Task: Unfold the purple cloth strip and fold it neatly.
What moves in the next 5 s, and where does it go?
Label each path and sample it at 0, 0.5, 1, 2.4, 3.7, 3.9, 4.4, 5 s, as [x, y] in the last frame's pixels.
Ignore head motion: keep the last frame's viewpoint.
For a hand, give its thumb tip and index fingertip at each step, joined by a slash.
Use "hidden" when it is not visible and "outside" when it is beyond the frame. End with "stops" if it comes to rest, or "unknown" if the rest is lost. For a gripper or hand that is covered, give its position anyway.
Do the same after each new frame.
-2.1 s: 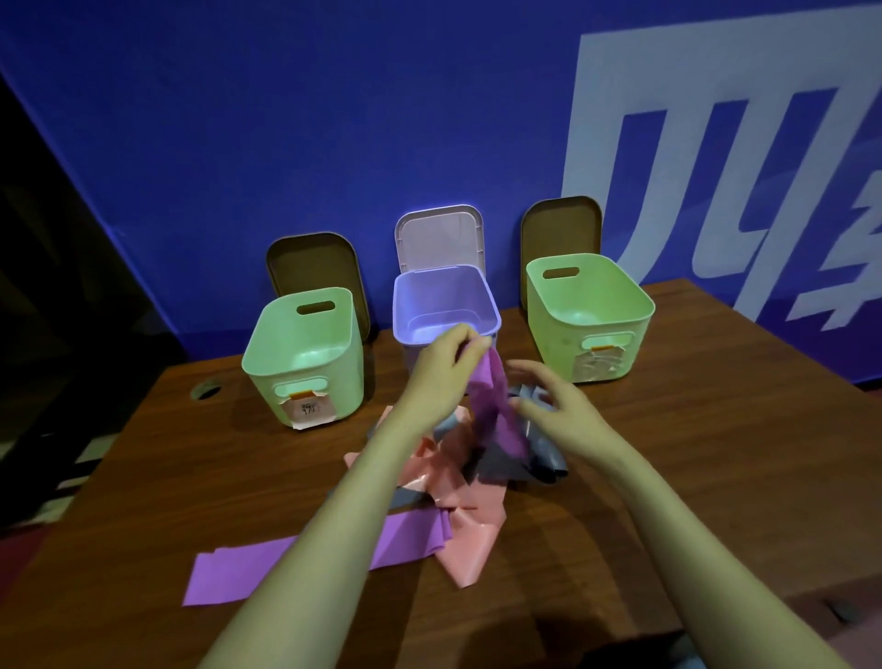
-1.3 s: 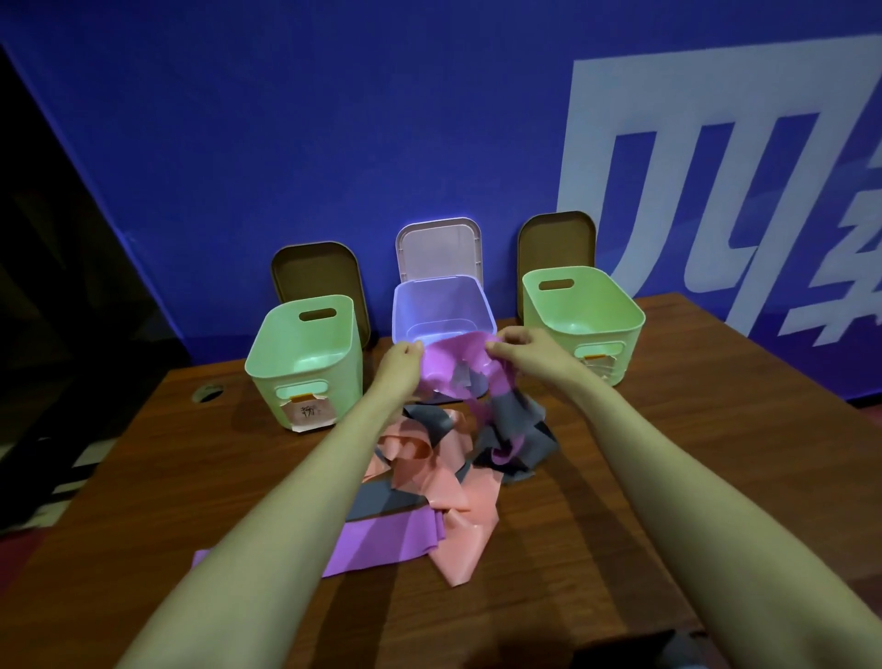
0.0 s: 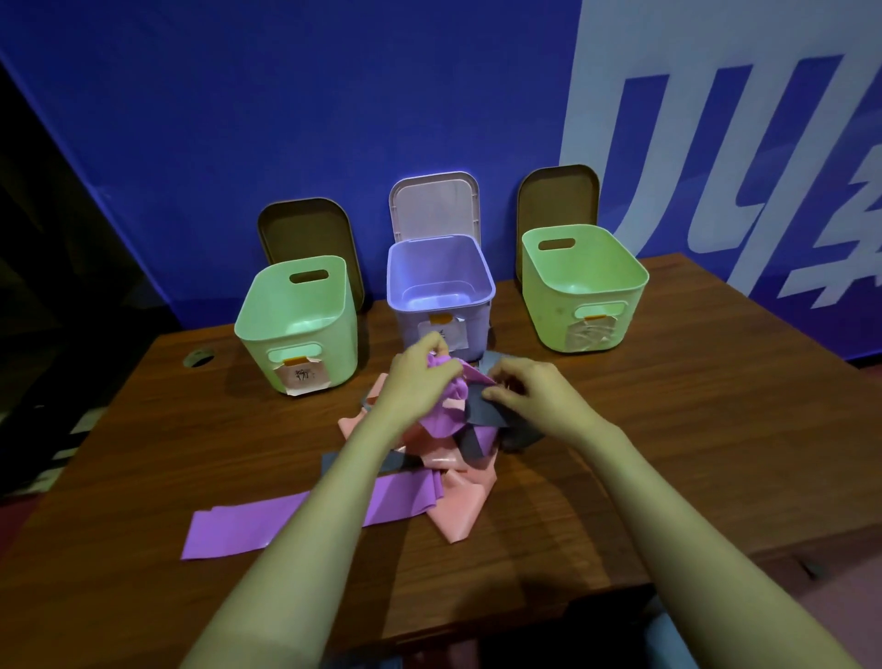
purple cloth strip: [449, 400] [455, 410] [446, 389] [474, 357] [459, 334] [447, 372] [446, 390] [443, 402]
gray cloth strip: [496, 411] [488, 408] [494, 421] [499, 407] [517, 432] stops
left hand: [456, 364]/[442, 367] [472, 372]/[439, 368] [435, 350]/[417, 359] [454, 338]/[443, 333] [388, 319]/[394, 350] [397, 352]/[402, 356] [440, 390]/[431, 378] [360, 370]/[370, 364]
right hand: [486, 393]/[489, 390] [503, 387]/[494, 380] [495, 404]/[512, 397] [510, 382]/[507, 348] [486, 322]/[489, 337] [481, 373]/[491, 369] [455, 367]/[456, 362] [502, 347]/[496, 349]

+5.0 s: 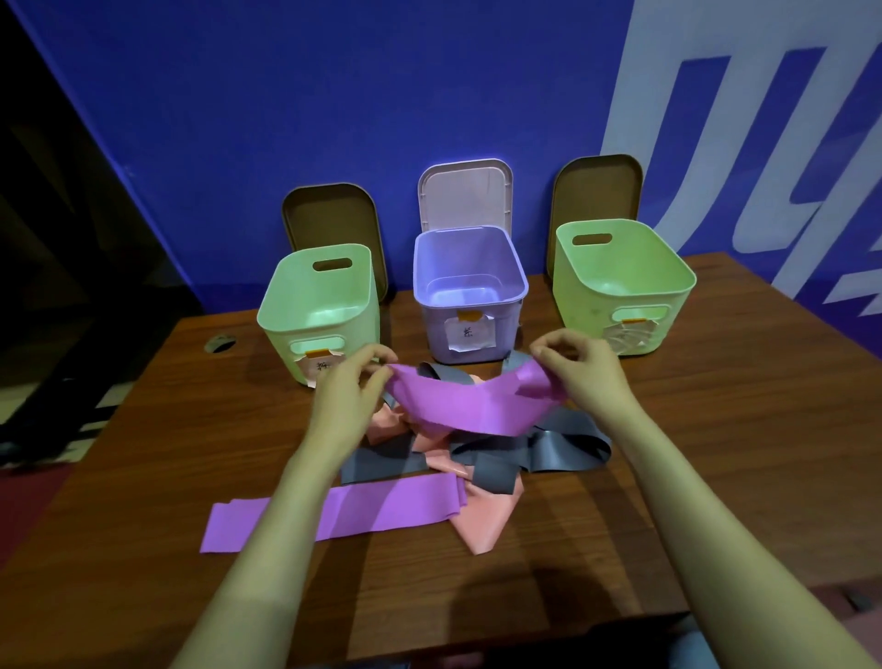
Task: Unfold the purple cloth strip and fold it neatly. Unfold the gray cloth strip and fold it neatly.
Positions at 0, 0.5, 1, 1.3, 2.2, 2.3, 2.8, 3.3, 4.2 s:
purple cloth strip: [471, 406] [462, 392] [423, 396] [406, 422] [337, 513] [337, 514] [330, 517] [322, 516] [322, 516]
gray cloth strip: [558, 446] [558, 446] [558, 446] [558, 446] [558, 446] [558, 446] [558, 446] [532, 430] [539, 377]
left hand: [386, 368]/[396, 363] [368, 381]/[359, 372] [332, 388]/[325, 381] [306, 406]/[283, 396] [223, 509]/[218, 502] [226, 512]/[218, 497] [429, 473]/[419, 476] [473, 419]/[459, 406] [502, 303]/[504, 302]
right hand: [537, 350]/[531, 353] [541, 346]/[543, 327] [521, 339]/[522, 341] [516, 367]/[511, 351] [435, 497]/[435, 492] [437, 498]/[439, 495] [465, 460]/[465, 454] [541, 403]/[538, 393] [534, 317]/[519, 275]

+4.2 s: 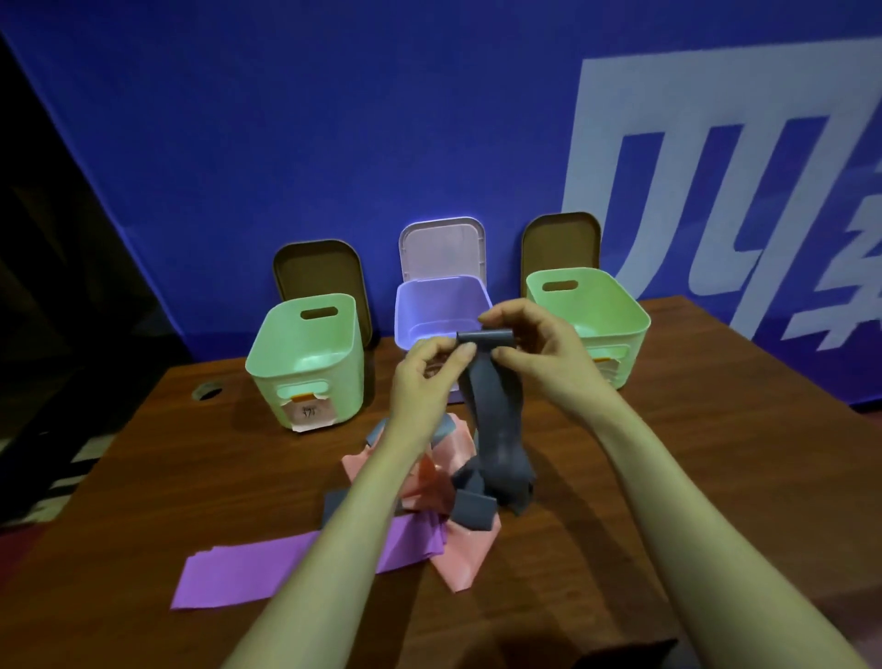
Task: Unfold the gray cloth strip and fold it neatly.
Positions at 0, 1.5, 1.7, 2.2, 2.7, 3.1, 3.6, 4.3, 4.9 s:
gray cloth strip: [498, 411] [521, 441] [544, 468] [595, 435] [609, 417] [607, 416] [612, 424] stops
gray cloth strip: [474, 503] [474, 503] [474, 503] [474, 503] [474, 503] [474, 503] [508, 431] [462, 404] [480, 436]
left hand: [468, 346]/[470, 345] [429, 421]/[418, 400] [448, 450]/[446, 424] [508, 422]/[529, 413] [519, 423]/[530, 413] [529, 423]/[530, 410] [484, 464]/[472, 447] [479, 451]/[455, 424] [472, 433]/[484, 419]
right hand: [497, 358]/[482, 321] [547, 456]/[574, 444] [568, 472]/[623, 464] [646, 417]/[652, 419] [651, 421]/[670, 402] [631, 429]/[644, 405] [514, 444]/[513, 425] [488, 433]/[485, 409] [509, 374]/[511, 371]

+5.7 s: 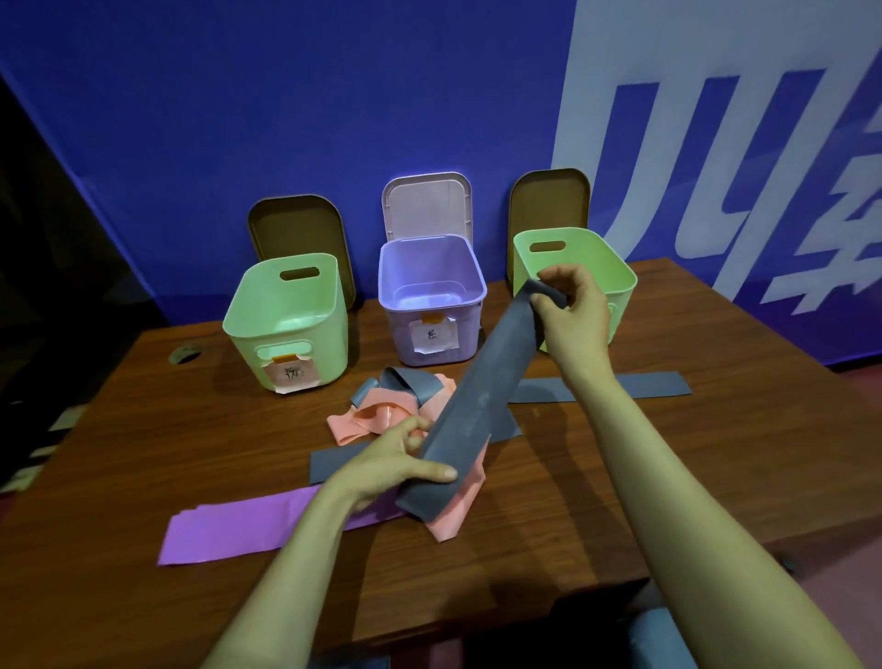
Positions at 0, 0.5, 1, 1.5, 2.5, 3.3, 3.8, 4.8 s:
gray cloth strip: [478, 399] [501, 399] [572, 372] [576, 387] [585, 388] [597, 387] stops
gray cloth strip: [408, 382] [408, 382] [408, 382] [408, 382] [408, 382] [398, 386] [399, 354] [428, 388]
pink cloth strip: [397, 410] [397, 410] [397, 410] [397, 410] [397, 410] [400, 433] [412, 411] [428, 450]
pink cloth strip: [353, 425] [353, 425] [353, 425] [353, 425] [353, 425] [339, 418] [335, 423] [357, 444]
left hand: [462, 476]/[448, 436] [432, 386]/[417, 384] [494, 355]/[490, 352] [503, 379]/[497, 380] [523, 399]/[514, 385] [368, 420]/[366, 413] [410, 430]/[388, 367] [410, 398]/[394, 363]
right hand: [539, 295]/[540, 274] [603, 334]/[600, 329] [681, 364]/[668, 339] [685, 385]/[672, 362] [625, 391]/[625, 378] [411, 389]/[420, 374] [414, 329]/[407, 328] [431, 357]/[423, 340]

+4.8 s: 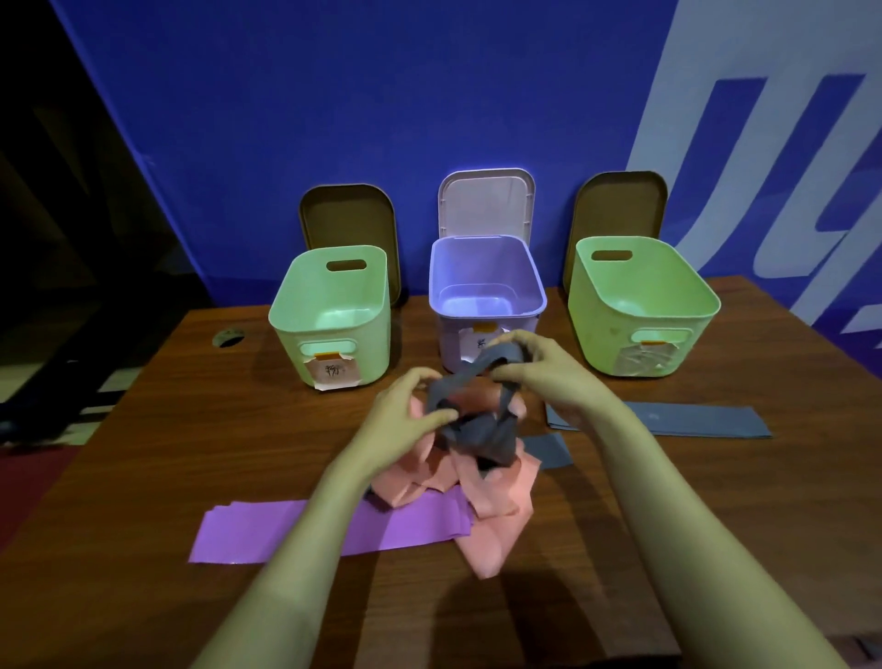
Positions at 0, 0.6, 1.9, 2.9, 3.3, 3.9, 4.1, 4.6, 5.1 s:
gray cloth strip: [480, 407] [511, 351] [480, 422] [489, 421] [479, 440] [492, 450] [518, 442] [661, 396] [660, 410]
pink cloth strip: [475, 476] [471, 459] stops
left hand: [460, 417]/[444, 375] [481, 402]/[473, 361] [468, 386]/[457, 348] [405, 367]/[404, 362] [391, 424]/[391, 409] [418, 449]/[423, 440] [429, 426]/[432, 415] [552, 369]/[549, 366] [561, 389]/[558, 388]
right hand: [488, 375]/[480, 355] [526, 305]/[501, 303] [538, 421]/[539, 424] [522, 416]/[529, 404] [539, 459]/[569, 425] [579, 450]/[572, 416] [604, 440]/[595, 410] [769, 407]/[793, 382] [759, 417]/[766, 405]

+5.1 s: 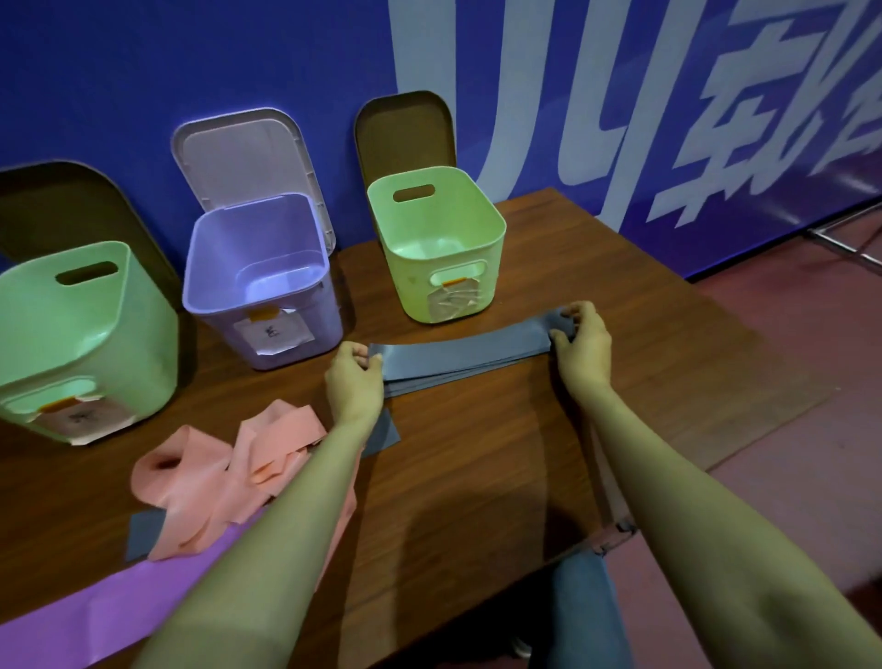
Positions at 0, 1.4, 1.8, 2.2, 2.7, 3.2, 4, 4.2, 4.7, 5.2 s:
gray cloth strip: [383, 432] [383, 432] [383, 432] [383, 432] [353, 428] [231, 394] [231, 387] [275, 346] [338, 316] [312, 377]
pink cloth strip: [278, 444] [242, 463] [207, 470] [189, 481] [232, 475] [208, 496] outside stops
pink cloth strip: [186, 483] [128, 508] [135, 507] [66, 557] stops
left hand: [375, 357]/[370, 356] [202, 528]/[192, 495] [207, 505]/[212, 497] [246, 477]/[261, 446] [335, 503]/[309, 458] [290, 491]/[273, 486] [282, 404]/[262, 355] [309, 424]/[301, 405] [238, 419]/[246, 397] [238, 385]/[264, 366]
right hand: [559, 330]/[562, 317] [272, 497]/[262, 454] [268, 429]/[267, 434] [243, 410]/[237, 425] [357, 428]/[369, 415] [267, 323]/[262, 308] [207, 298]/[185, 286] [275, 237]/[265, 224] [446, 241]/[437, 236] [341, 296]/[312, 285]

